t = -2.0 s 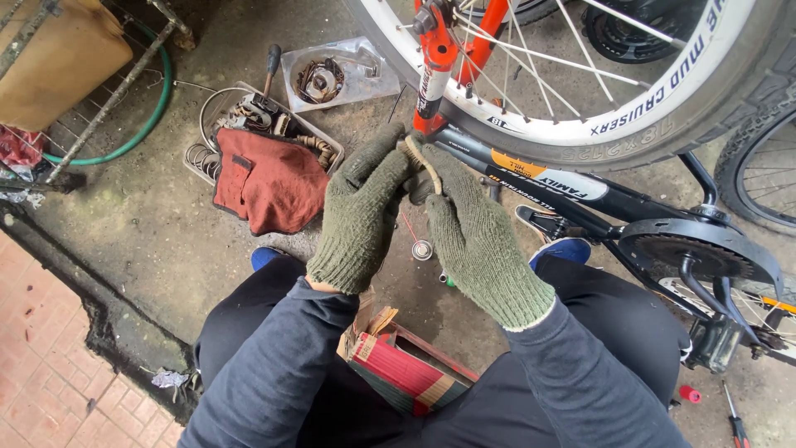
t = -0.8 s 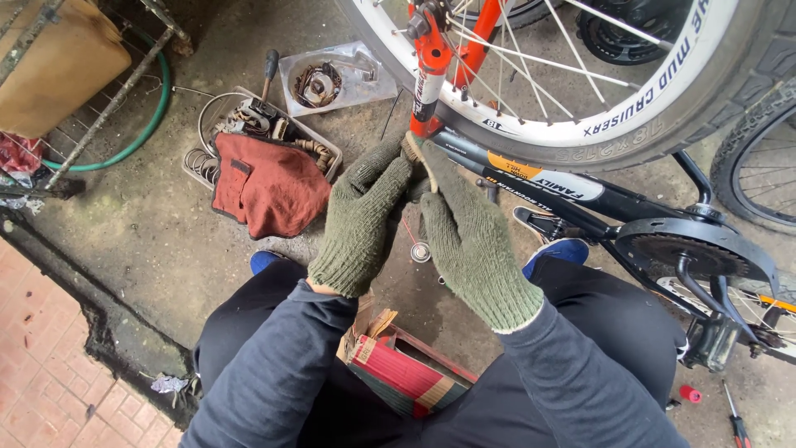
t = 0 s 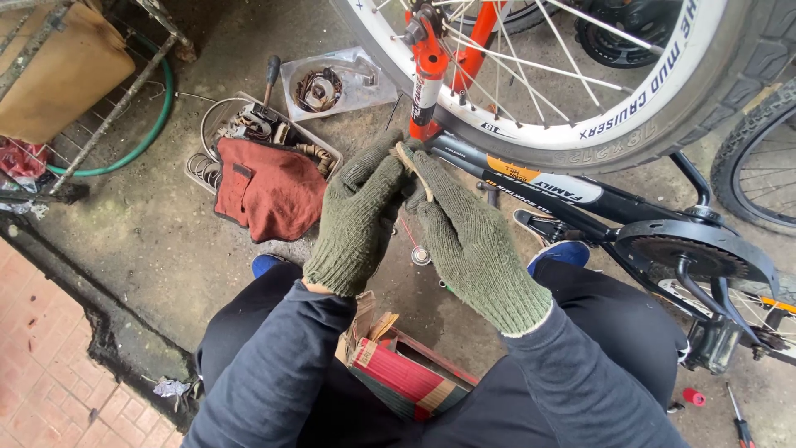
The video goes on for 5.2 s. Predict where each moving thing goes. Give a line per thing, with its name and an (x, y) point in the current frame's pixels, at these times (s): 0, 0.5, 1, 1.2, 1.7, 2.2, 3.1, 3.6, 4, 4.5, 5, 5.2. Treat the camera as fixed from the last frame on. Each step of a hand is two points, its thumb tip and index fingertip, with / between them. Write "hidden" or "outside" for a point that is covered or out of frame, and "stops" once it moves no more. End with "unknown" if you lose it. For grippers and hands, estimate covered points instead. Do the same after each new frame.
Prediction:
small metal nut: (393, 152) (389, 150) (387, 149) (387, 149) (385, 149) (384, 148) (381, 145) hidden hidden hidden (380, 143) (383, 143)
left hand: (405, 161)/(402, 131) (394, 162)/(392, 131) (402, 163)/(401, 133) (392, 161)/(391, 131) (390, 157)/(392, 127) (402, 161)/(402, 129) (388, 156)/(386, 125) (393, 157)/(388, 127) (399, 158)/(396, 126) (394, 156)/(393, 125) (383, 150)/(384, 118) (395, 148)/(391, 110)
right hand: (414, 198)/(408, 150) (411, 197)/(408, 148) (420, 197)/(413, 160) (423, 204)/(412, 167) (401, 197)/(398, 156) (412, 189)/(410, 144) (410, 209)/(404, 172) (412, 194)/(406, 148) (415, 204)/(408, 175) (417, 196)/(415, 152) (415, 194)/(411, 161) (408, 195)/(409, 149)

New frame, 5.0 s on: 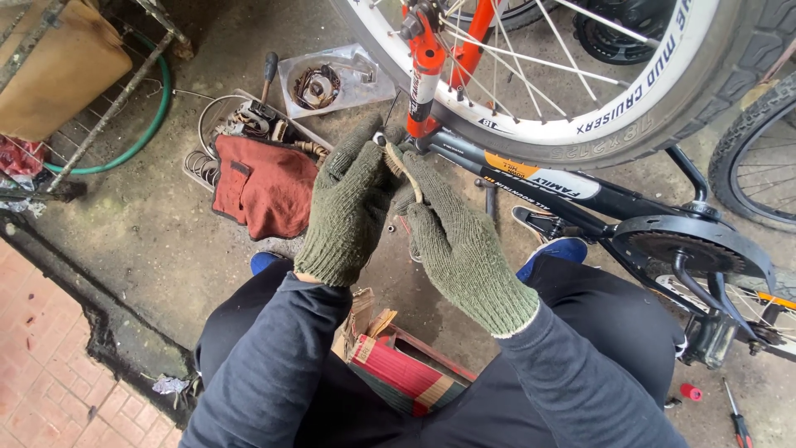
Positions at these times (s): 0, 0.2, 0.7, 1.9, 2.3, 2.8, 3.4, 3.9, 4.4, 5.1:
old green and white toothbrush: (419, 197) (428, 187) (425, 188) (425, 188) (422, 189) (423, 193) (431, 187) (434, 187) (431, 181) (428, 185)
left hand: (383, 147)/(384, 114) (395, 145)/(391, 107) (393, 150)/(397, 120) (391, 152)/(392, 119) (392, 151)/(394, 124) (390, 148)/(385, 120) (401, 154)/(401, 121) (407, 158)/(410, 130) (405, 160)/(405, 138) (401, 155)/(405, 135)

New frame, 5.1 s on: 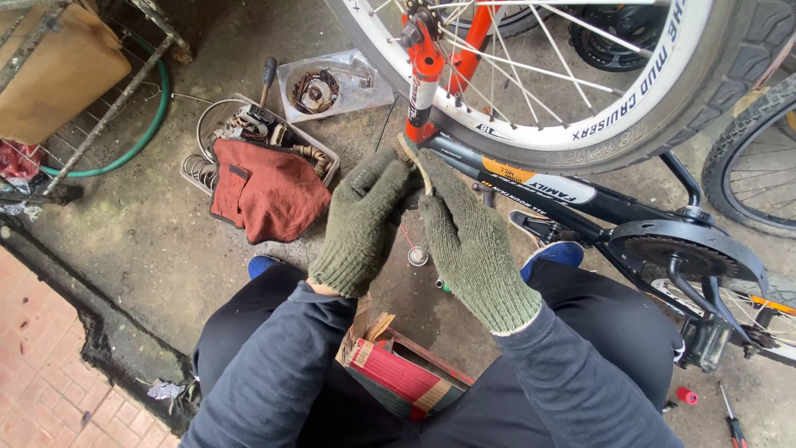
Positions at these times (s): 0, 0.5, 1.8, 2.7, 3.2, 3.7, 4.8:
left hand: (400, 159)/(404, 140) (403, 159)/(404, 139) (402, 162)/(402, 143) (398, 156)/(400, 134) (387, 152)/(391, 137) (402, 153)/(403, 138) (383, 147)/(384, 128)
right hand: (415, 198)/(416, 161) (417, 193)/(415, 153) (417, 195)/(412, 150) (418, 194)/(413, 154) (412, 216)/(397, 180) (415, 190)/(408, 154) (416, 216)/(407, 191)

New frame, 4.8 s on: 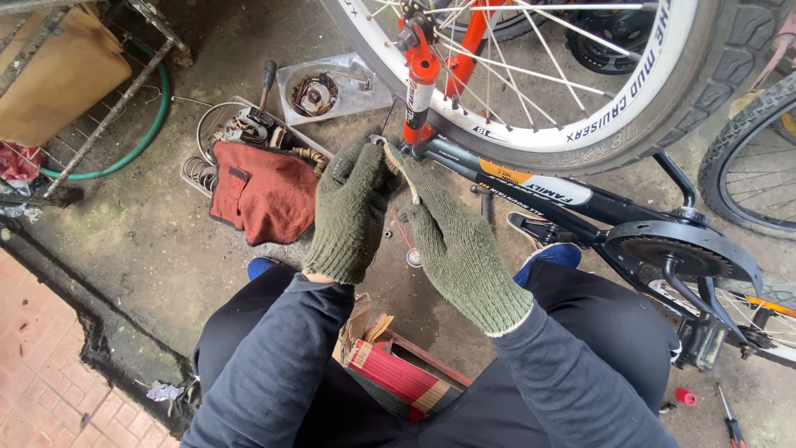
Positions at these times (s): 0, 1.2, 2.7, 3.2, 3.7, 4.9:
left hand: (382, 148)/(382, 129) (386, 147)/(387, 132) (386, 152)/(388, 158) (392, 157)/(393, 165) (390, 158)/(390, 165) (387, 152)/(387, 159)
right hand: (414, 216)/(406, 191) (407, 201)/(405, 161) (415, 200)/(410, 175) (417, 198)/(410, 167) (421, 199)/(413, 171) (419, 219)/(408, 186)

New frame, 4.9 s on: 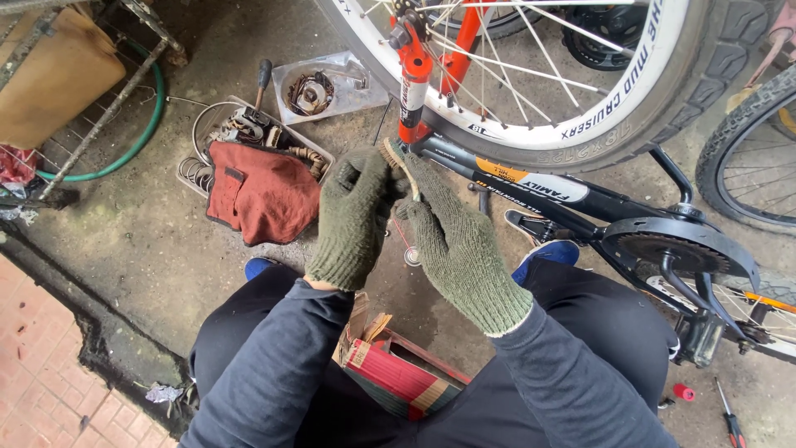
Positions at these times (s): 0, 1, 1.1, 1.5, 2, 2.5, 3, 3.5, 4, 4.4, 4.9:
old green and white toothbrush: (415, 195) (416, 191) (411, 195) (409, 197) (412, 194) (410, 197) (419, 190) (415, 190) (415, 190) (425, 183) (431, 176)
left hand: (379, 153)/(380, 161) (392, 156)/(389, 167) (389, 152)/(385, 163) (379, 152)/(379, 163) (377, 150)/(379, 163) (373, 150)/(373, 159) (390, 157)/(397, 157) (396, 156)/(404, 151) (388, 155)/(390, 139) stops
right hand: (412, 220)/(400, 187) (402, 202)/(405, 168) (408, 205)/(410, 171) (407, 232)/(404, 198) (400, 222)/(400, 201) (404, 215)/(402, 190) (409, 203)/(406, 176) (406, 200)/(401, 158) (401, 196)/(406, 163) (411, 191)/(413, 147) (416, 178)/(414, 134)

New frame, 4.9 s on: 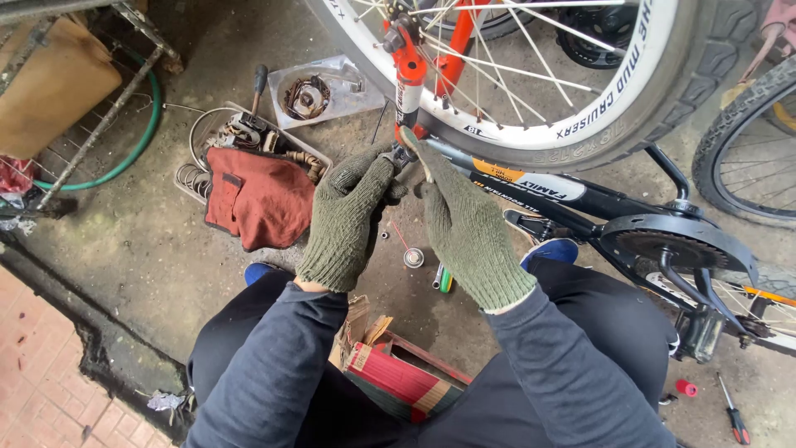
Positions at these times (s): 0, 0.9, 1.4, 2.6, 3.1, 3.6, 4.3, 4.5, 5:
old green and white toothbrush: (429, 177) (416, 193) (411, 195) (413, 196) (419, 192) (412, 193) stops
small metal nut: (399, 154) (390, 146) (378, 142) (383, 148) (382, 146) (380, 144) (376, 142) (375, 141) (379, 147)
left hand: (391, 155)/(391, 140) (389, 149)/(391, 142) (389, 149)/(385, 134) (389, 148)/(381, 136) (399, 154)/(394, 140) (391, 150)/(384, 137) (389, 151)/(391, 147) (378, 144)/(380, 139) (380, 153)/(382, 146)
right hand: (415, 179)/(412, 136) (410, 193)/(398, 181) (410, 191)/(392, 181) (416, 204)/(400, 196) (413, 195)/(397, 181) (404, 195)/(388, 204) (409, 192)/(393, 190) (408, 196)/(390, 195) (413, 204)/(399, 189)

